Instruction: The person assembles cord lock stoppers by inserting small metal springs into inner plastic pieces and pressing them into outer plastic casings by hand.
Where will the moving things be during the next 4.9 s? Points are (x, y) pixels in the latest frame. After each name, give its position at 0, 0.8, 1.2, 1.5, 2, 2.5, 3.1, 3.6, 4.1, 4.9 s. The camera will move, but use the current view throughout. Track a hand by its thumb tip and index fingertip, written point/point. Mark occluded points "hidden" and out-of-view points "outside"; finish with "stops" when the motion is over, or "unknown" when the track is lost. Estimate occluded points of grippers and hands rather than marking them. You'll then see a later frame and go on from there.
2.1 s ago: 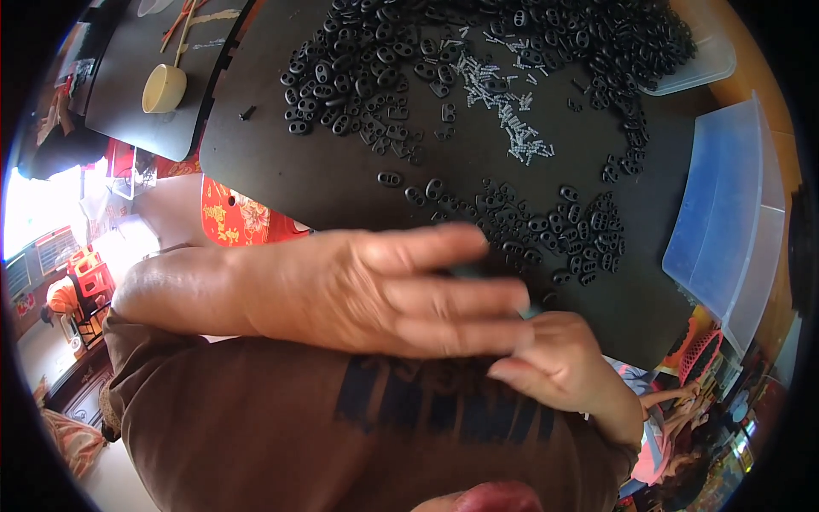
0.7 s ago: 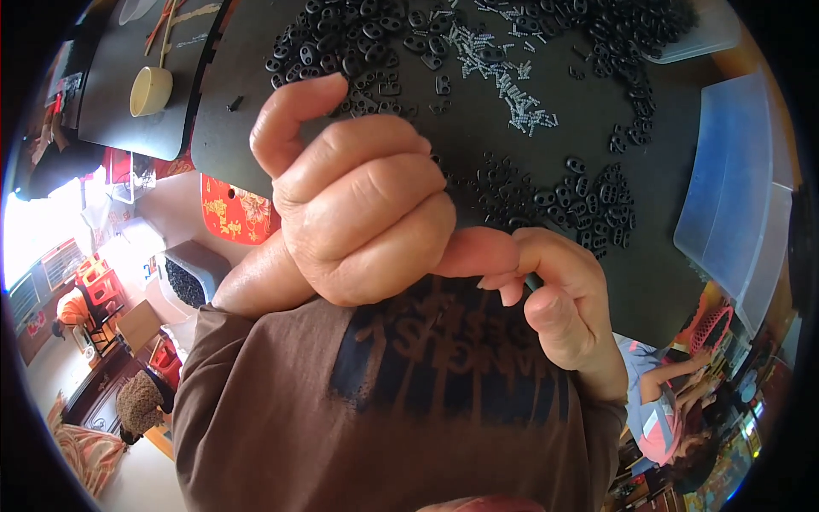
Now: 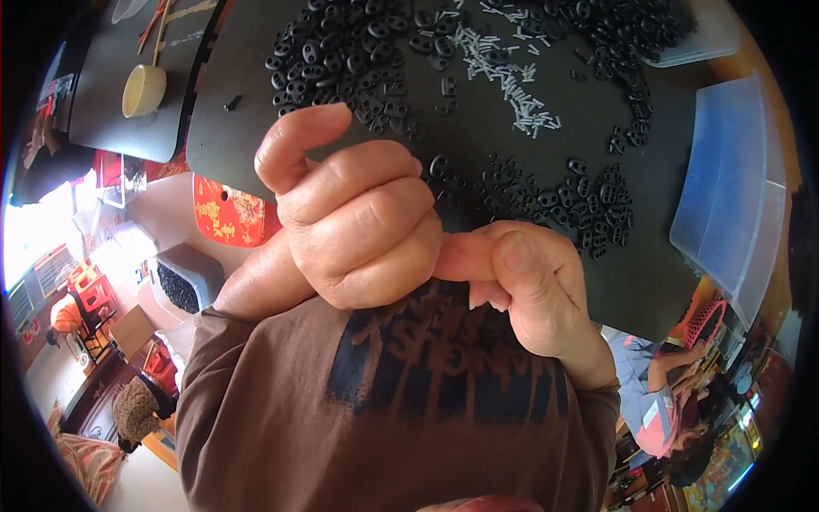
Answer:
black inner plastic piece: hidden hidden hidden (571, 73) (544, 166) (529, 239) (524, 235) (534, 145) (552, 170) (558, 171)
small metal spring: hidden hidden hidden hidden hidden hidden (553, 121) (587, 151) (587, 182) (567, 182)
left hand: (451, 227)/(430, 221) (567, 69)/(573, 62) (564, 67)/(569, 61) (567, 65)/(573, 60) (521, 164)/(531, 156) (511, 244)/(534, 231) (504, 236)/(527, 221) (515, 148)/(535, 116) (537, 169)/(549, 148) (545, 178)/(554, 152)
right hand: (511, 248)/(432, 264) (520, 293)/(533, 291) (536, 275)/(552, 273) (541, 268)/(552, 265) (602, 208)/(612, 211) (572, 127)/(573, 120) (571, 120)/(577, 118) (584, 162)/(601, 150) (578, 187)/(610, 163) (565, 199)/(596, 187)

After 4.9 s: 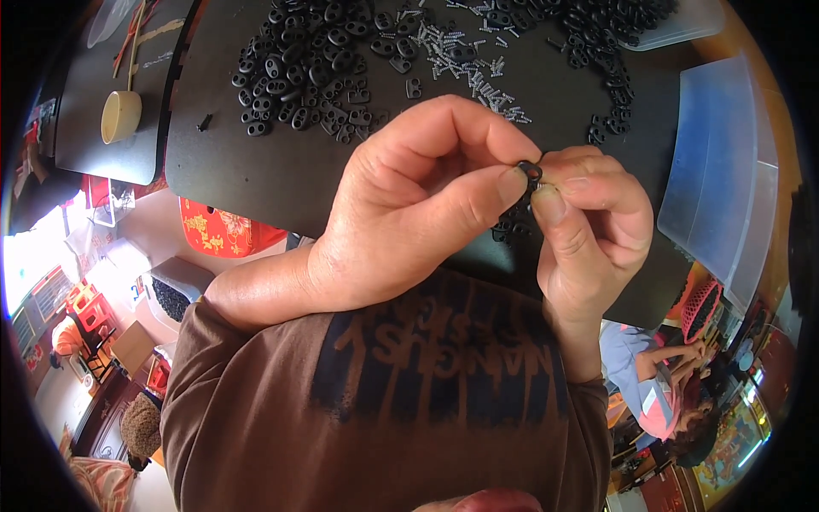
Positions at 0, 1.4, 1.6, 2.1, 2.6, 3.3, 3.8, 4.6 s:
black inner plastic piece: (527, 175) (495, 176) (484, 171) (490, 170) (492, 184) (492, 191) (545, 197) (539, 192)
small metal spring: (539, 186) (506, 185) (499, 177) (506, 179) (507, 192) (506, 198) (560, 206) (551, 198)
black oval outer casing: hidden (607, 133) (607, 133) (603, 124) (602, 139) (624, 158) (618, 206) (580, 227)
left hand: (512, 184)/(523, 156) (482, 186)/(495, 165) (475, 178)/(490, 145) (483, 182)/(494, 156) (481, 189)/(496, 166) (486, 194)/(501, 172) (532, 183)/(552, 164) (517, 180)/(550, 164)
right hand: (539, 203)/(570, 190) (518, 197)/(534, 175) (625, 148)/(628, 141) (605, 138)/(609, 128) (602, 144)/(608, 125) (618, 161)/(617, 148) (629, 201)/(596, 165) (557, 244)/(571, 197)

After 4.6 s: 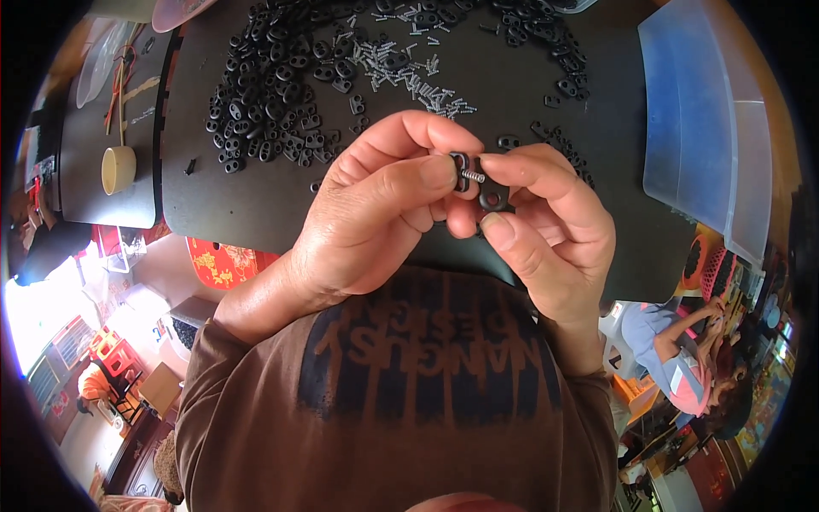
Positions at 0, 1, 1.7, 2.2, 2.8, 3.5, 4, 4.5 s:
black inner plastic piece: (459, 172) (478, 178) (475, 177) (473, 182) (479, 184) (490, 196) (496, 199) (500, 198)
small metal spring: (473, 175) (491, 182) (488, 177) hidden hidden hidden hidden hidden
black oval outer casing: (494, 195) (509, 179) (501, 177) (483, 181) (491, 177) (499, 180) stops
left hand: (435, 165)/(464, 142) (457, 172)/(467, 157) (459, 178)/(464, 156) (453, 188)/(466, 160) (461, 200)/(469, 150) (476, 215)/(495, 142) (478, 217)/(502, 149) (485, 222)/(498, 150)
right hand: (494, 221)/(494, 169) (528, 192)/(518, 164) (513, 199)/(520, 141) (500, 200)/(502, 152) (512, 198)/(498, 149) (519, 203)/(516, 171) (493, 226)/(510, 158) (500, 222)/(515, 155)

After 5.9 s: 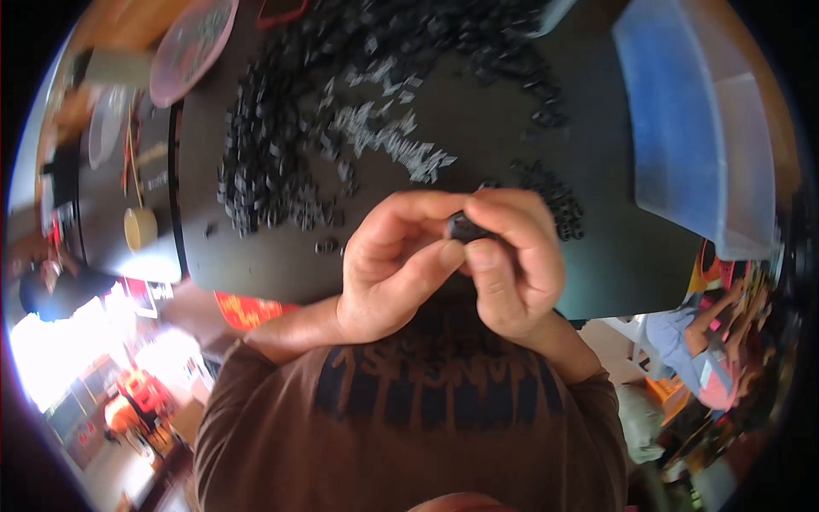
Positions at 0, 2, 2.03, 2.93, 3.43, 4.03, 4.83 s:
left hand: (447, 250)/(450, 193) (542, 319)/(548, 309) (560, 320)/(565, 310) (480, 385)/(525, 333) (467, 380)/(525, 327) (469, 180)/(482, 150) (450, 97)/(449, 91)
right hand: (466, 243)/(471, 206) (407, 407)/(412, 388) (404, 413)/(403, 398) (399, 453)/(393, 443) (416, 469)/(424, 423) (395, 436)/(413, 406) (403, 383)/(427, 352)

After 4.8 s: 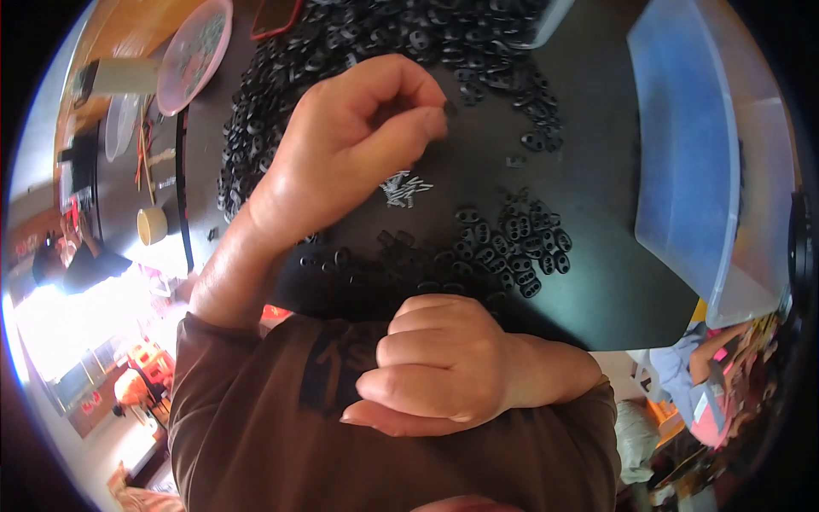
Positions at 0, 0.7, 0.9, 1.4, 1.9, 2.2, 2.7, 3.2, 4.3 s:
small black plastic scrap: (448, 110) (223, 239) (198, 238) (207, 235) hidden hidden hidden hidden hidden
left hand: (432, 130)/(432, 121) (219, 247)/(216, 241) (201, 246)/(199, 241) (206, 244)/(201, 241) (194, 195)/(195, 182) (429, 121)/(446, 96) (459, 122)/(485, 108) (481, 127)/(499, 111) (464, 125)/(469, 107)
right hand: (361, 413)/(382, 392) (343, 384)/(348, 354) (339, 373)/(346, 341) (347, 372)/(355, 342) (344, 379)/(373, 367) (348, 385)/(375, 369) (370, 406)/(414, 390) (357, 390)/(416, 380) (354, 357)/(386, 344)

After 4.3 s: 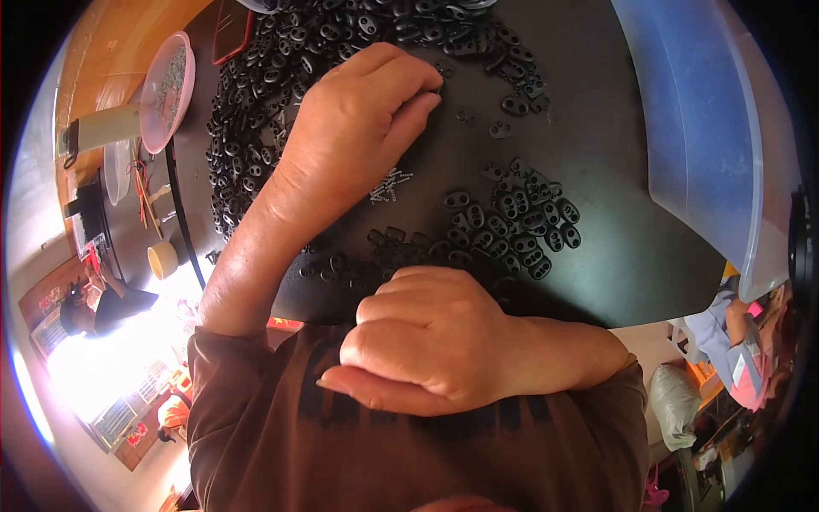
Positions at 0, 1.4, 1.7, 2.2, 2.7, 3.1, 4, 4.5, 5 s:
black inner plastic piece: (438, 92) (384, 314) (382, 330) (386, 322) (354, 256) (356, 263) (362, 281) (356, 284) (366, 285)
small metal spring: hidden hidden (406, 182) (406, 179) (390, 214) (369, 267) (380, 274) (377, 284) (383, 287)
left hand: (429, 109)/(430, 88) (375, 324)/(373, 308) (375, 339)/(372, 326) (377, 332)/(377, 315) (358, 291)/(357, 255) (365, 277)/(357, 262) (359, 295)/(351, 262) (352, 295)/(342, 267) (368, 298)/(349, 276)
right hand: (335, 374)/(365, 360) (425, 187)/(422, 182) (429, 178)/(427, 173) (428, 170)/(428, 169) (404, 206)/(402, 208) (386, 265)/(384, 266) (391, 286)/(388, 275) (390, 292)/(383, 276) (397, 292)/(383, 283)

